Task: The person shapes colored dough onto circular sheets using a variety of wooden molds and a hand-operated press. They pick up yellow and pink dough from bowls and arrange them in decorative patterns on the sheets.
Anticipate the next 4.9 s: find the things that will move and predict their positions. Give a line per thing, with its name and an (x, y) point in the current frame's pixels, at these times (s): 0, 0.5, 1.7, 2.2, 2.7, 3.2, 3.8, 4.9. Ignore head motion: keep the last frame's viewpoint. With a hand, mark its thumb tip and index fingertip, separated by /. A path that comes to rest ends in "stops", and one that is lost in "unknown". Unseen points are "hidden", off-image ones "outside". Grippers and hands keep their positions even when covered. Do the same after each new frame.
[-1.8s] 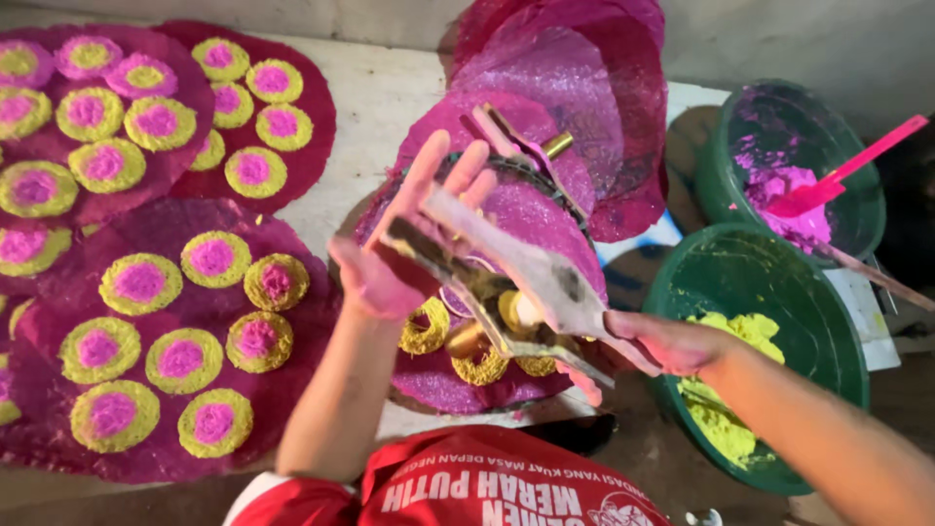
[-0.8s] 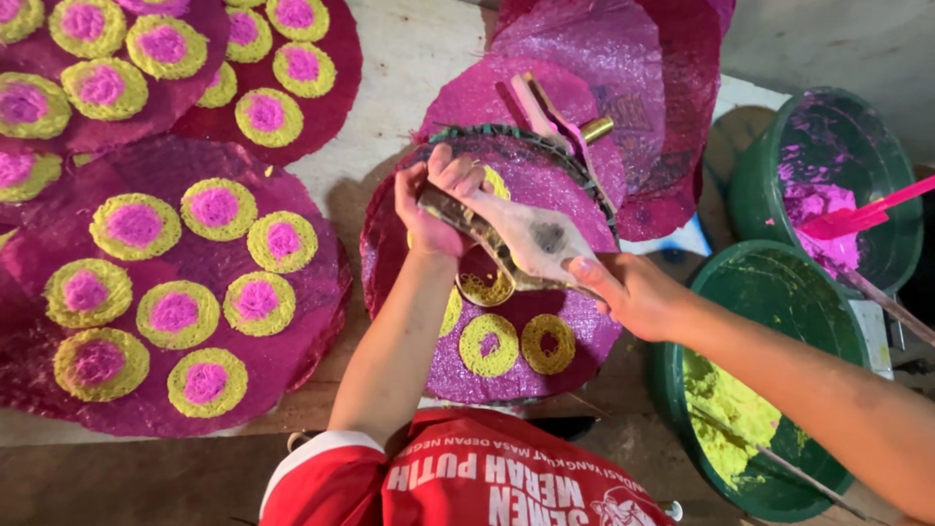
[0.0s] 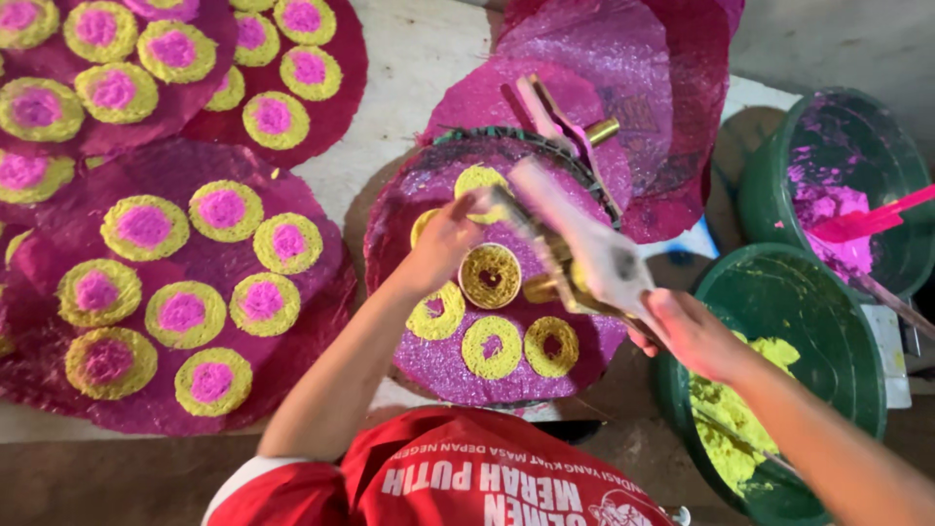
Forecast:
wooden dough press with brass nozzle: (584, 263) (710, 271) (579, 256) (602, 256) (580, 269) (738, 294) (767, 341) (619, 481)
white plastic ring mold: (489, 275) (526, 275) (565, 285) (565, 285) (565, 285) (561, 276) (577, 223) (573, 217)
left hand: (482, 225)/(490, 201) (518, 313)/(531, 228) (462, 148)/(492, 186) (490, 157)/(512, 194) (478, 160)/(499, 196) (542, 317)/(580, 243) (582, 267)/(594, 181) (552, 417)/(575, 388)
right hand: (654, 288)/(630, 325) (775, 342)/(676, 329) (637, 277)/(628, 301) (649, 276)/(655, 298) (625, 285)/(617, 299) (783, 374)/(695, 378) (773, 418)/(688, 398) outside/(755, 503)

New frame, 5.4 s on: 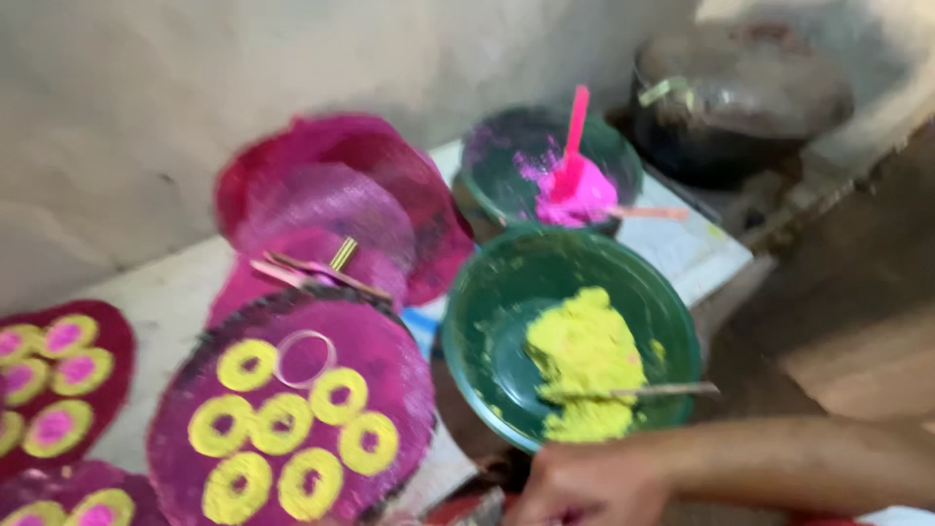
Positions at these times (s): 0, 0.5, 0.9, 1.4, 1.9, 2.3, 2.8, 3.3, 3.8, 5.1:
wooden dough press with brass nozzle: (475, 514) (537, 357) (463, 318) (475, 319) (475, 320) (474, 317) (427, 357) (235, 439) (140, 522) (104, 463)
flat wooden dough spatula: (636, 392) (636, 392) (604, 337) (627, 388) (595, 361) (586, 362) (579, 326) (308, 445) hidden hidden
left hand: (311, 484)/(316, 441) (504, 431)/(535, 405) (497, 348)/(482, 328) (512, 340)/(505, 325) (508, 344)/(506, 332) (516, 342)/(497, 322) (451, 387)/(435, 343) (270, 478)/(247, 439) (125, 518)/(148, 462) (108, 478)/(67, 441)
right hand: outside/(572, 518) (611, 268)/(600, 252) (638, 335)/(615, 326) (636, 375)/(629, 388) (627, 360)/(600, 353) (616, 362)/(610, 355) (613, 322)/(590, 325) (355, 461)/(310, 443) outside/(168, 519) (181, 479)/(167, 466)

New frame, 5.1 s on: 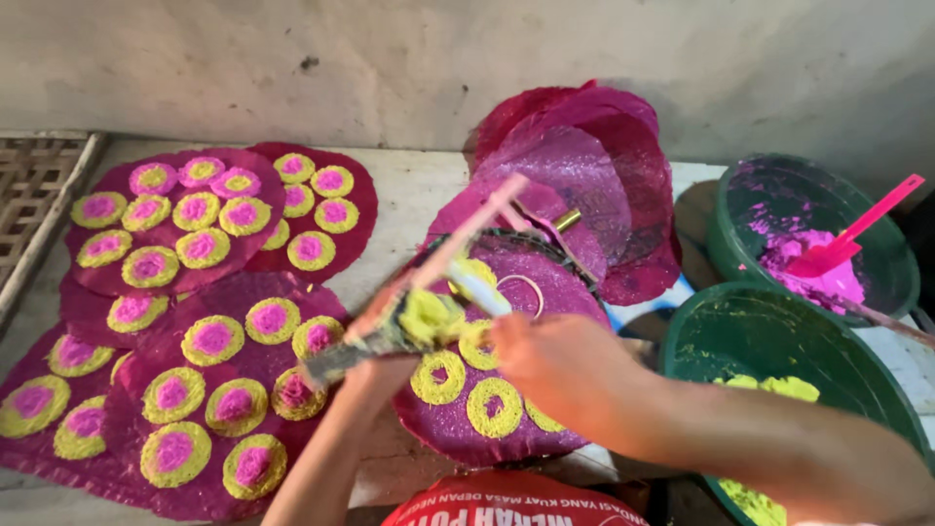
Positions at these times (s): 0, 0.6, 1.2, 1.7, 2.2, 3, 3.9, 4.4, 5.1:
wooden dough press with brass nozzle: (421, 304) (435, 266) (465, 257) (563, 374) (493, 419) (635, 302) (521, 341) (650, 311) (680, 315)
flat wooden dough spatula: hidden (520, 293) (776, 391) (771, 462) stops
round purple sheet on a tray with yellow dough rings: (497, 354) (497, 354) (497, 354) (497, 354) (497, 354) (488, 356) (453, 298) (473, 333) (481, 348)
left hand: (423, 317)/(403, 272) (451, 304)/(445, 255) (472, 308)/(471, 291) (522, 407)/(539, 374) (508, 475)/(530, 437) (405, 409)/(382, 357) (431, 225)/(512, 218) (399, 407)/(370, 388) (397, 387)/(387, 359)
right hand: (531, 360)/(518, 342) (545, 343)/(530, 321) (787, 421)/(805, 393) (689, 371)/(704, 275) (543, 457)/(543, 366) (641, 426)/(588, 352) (610, 377)/(547, 409) (724, 377)/(609, 367) (760, 385)/(630, 369)

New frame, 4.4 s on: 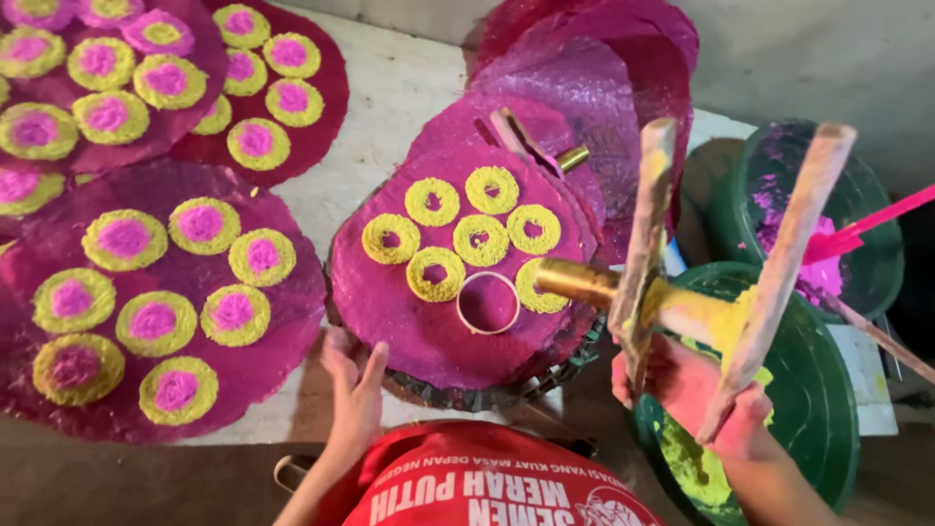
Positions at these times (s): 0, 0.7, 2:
wooden dough press with brass nozzle: (687, 300) (712, 306) (501, 296)
round purple sheet on a tray with yellow dough rings: (465, 270) (471, 287) (470, 289)
left hand: (378, 342)/(346, 316) (378, 322)/(367, 288) (356, 237)/(383, 239)
right hand: (765, 399)/(618, 344) (788, 403)/(636, 344) (573, 299)/(565, 337)

